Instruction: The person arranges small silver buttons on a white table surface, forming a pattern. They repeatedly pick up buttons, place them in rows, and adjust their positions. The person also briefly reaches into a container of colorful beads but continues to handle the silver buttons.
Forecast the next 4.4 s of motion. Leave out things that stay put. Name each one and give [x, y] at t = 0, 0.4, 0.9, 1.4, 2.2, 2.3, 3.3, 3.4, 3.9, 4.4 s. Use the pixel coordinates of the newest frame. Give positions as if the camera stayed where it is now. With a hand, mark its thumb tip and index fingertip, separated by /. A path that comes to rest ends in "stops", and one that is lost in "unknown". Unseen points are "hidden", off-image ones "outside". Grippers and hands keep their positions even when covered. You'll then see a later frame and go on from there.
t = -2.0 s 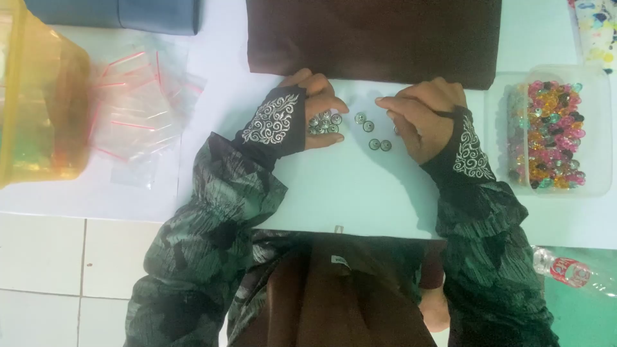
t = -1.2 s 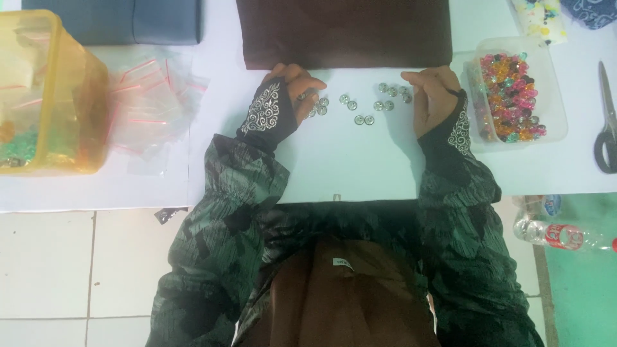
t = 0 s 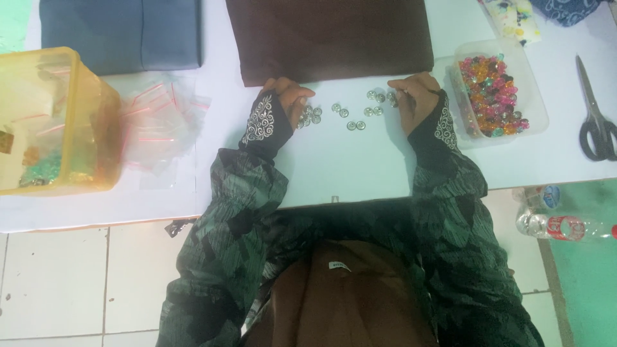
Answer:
small silver button: [381, 98] [381, 98] [381, 98] [381, 98] [381, 98] [381, 98] [381, 98] [381, 98] [369, 109] [342, 115]
left hand: [301, 96]/[309, 98] [308, 103]/[313, 96] [304, 88]/[315, 86] [307, 117]/[312, 95] [350, 126]/[356, 111] [369, 128]/[375, 117] [366, 121]/[372, 109] [356, 135]/[364, 125] [352, 118]/[360, 112] [352, 123]/[356, 113]
right hand: [397, 89]/[390, 87] [388, 92]/[379, 84] [323, 108]/[317, 103] [325, 112]/[323, 110] [381, 92]/[374, 90] [380, 92]/[375, 87] [381, 85]/[376, 84] [390, 98]/[388, 88] [375, 109]/[377, 109] [383, 93]/[387, 98]

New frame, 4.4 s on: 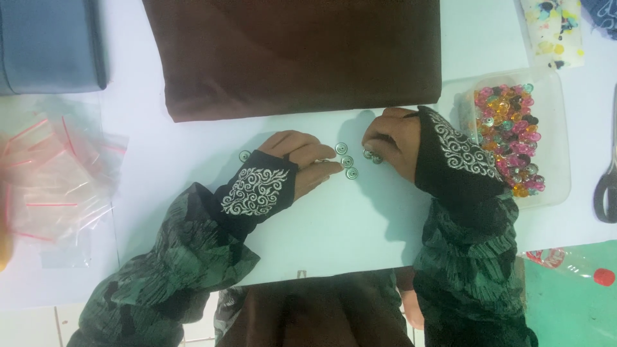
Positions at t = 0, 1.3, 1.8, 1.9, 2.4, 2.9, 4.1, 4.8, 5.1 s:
left hand: [325, 182]/[331, 165] [295, 138]/[310, 135] [293, 140]/[301, 137] [298, 145]/[303, 148] [293, 141]/[299, 144] [294, 141]/[298, 141] [259, 195]/[262, 142] [327, 191]/[326, 158] [316, 169]/[306, 168]
right hand: [369, 143]/[372, 146] [342, 162]/[338, 153] [331, 154]/[325, 149] [319, 159]/[313, 153] [354, 151]/[346, 149] [377, 149]/[374, 143] [289, 181]/[278, 154] [346, 175]/[342, 143] [391, 141]/[377, 131]

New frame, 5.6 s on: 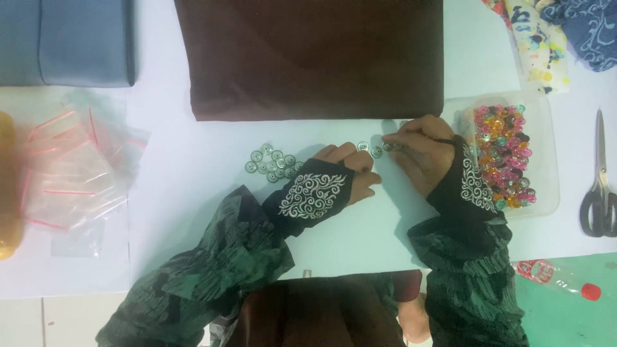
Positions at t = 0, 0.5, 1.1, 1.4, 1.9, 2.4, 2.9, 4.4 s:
left hand: [373, 185]/[368, 185] [352, 180]/[347, 181] [356, 187]/[356, 177] [346, 184]/[356, 175] [341, 188]/[362, 172] [368, 163]/[372, 144] [340, 181]/[355, 154] [370, 173]/[352, 154]
right hand: [394, 148]/[390, 141] [395, 143]/[386, 135] [377, 155]/[374, 148] [402, 143]/[389, 138] [389, 151]/[385, 143] [391, 149]/[387, 140] [397, 146]/[390, 139] [390, 164]/[388, 138]

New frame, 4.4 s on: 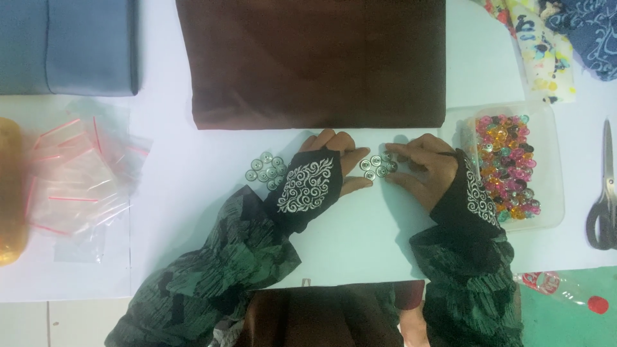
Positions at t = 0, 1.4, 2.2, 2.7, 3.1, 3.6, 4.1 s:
left hand: [370, 182]/[352, 163] [369, 183]/[355, 163] [280, 205]/[281, 157] [286, 192]/[276, 166] [278, 192]/[273, 164] [281, 188]/[277, 170] [273, 189]/[264, 171]
right hand: [391, 173]/[388, 146] [389, 170]/[387, 150] [297, 180]/[288, 170] [309, 166]/[306, 163] [290, 181]/[285, 172] [303, 179]/[303, 172] [292, 185]/[288, 177]

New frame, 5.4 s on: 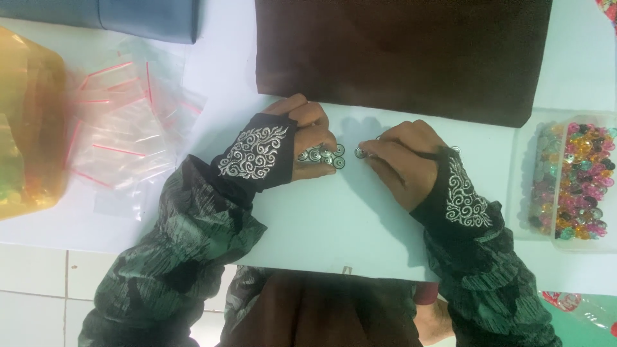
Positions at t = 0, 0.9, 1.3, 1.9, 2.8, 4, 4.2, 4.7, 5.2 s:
left hand: [332, 168]/[324, 152] [333, 167]/[324, 155] [341, 167]/[323, 157] [346, 165]/[322, 156] [354, 162]/[356, 138] [349, 170]/[348, 137] [328, 166]/[324, 124] [320, 163]/[311, 136] [309, 137]/[310, 129]
right hand: [371, 158]/[365, 151] [389, 147]/[385, 129] [389, 151]/[381, 137] [365, 157]/[362, 144] [372, 161]/[369, 141] [358, 166]/[362, 140] [350, 168]/[353, 145] [329, 158]/[325, 143] [334, 167]/[333, 161]

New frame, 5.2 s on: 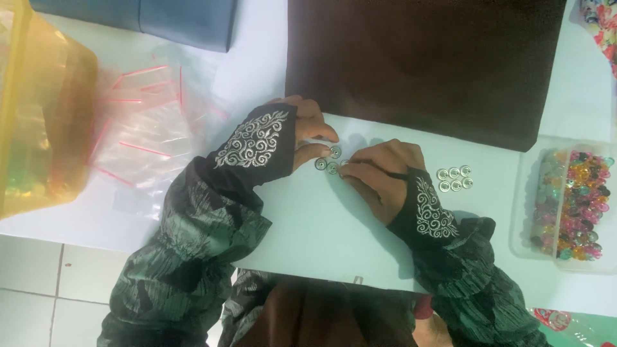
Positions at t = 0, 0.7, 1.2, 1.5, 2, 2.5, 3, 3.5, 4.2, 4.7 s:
left hand: [329, 147]/[330, 140] [333, 174]/[333, 152] [332, 177]/[336, 160] [335, 176]/[340, 159] [327, 178]/[333, 146] [333, 177]/[337, 151] [342, 186]/[343, 154] [357, 182]/[359, 157] [382, 194]/[389, 153] [369, 188]/[379, 146]
right hand: [351, 177]/[349, 172] [352, 180]/[352, 174] [351, 180]/[347, 174] [350, 179]/[346, 173] [355, 177]/[351, 162] [355, 179]/[352, 156] [367, 177]/[362, 147] [482, 129]/[475, 121] [425, 179]/[426, 161] [390, 166]/[385, 162]

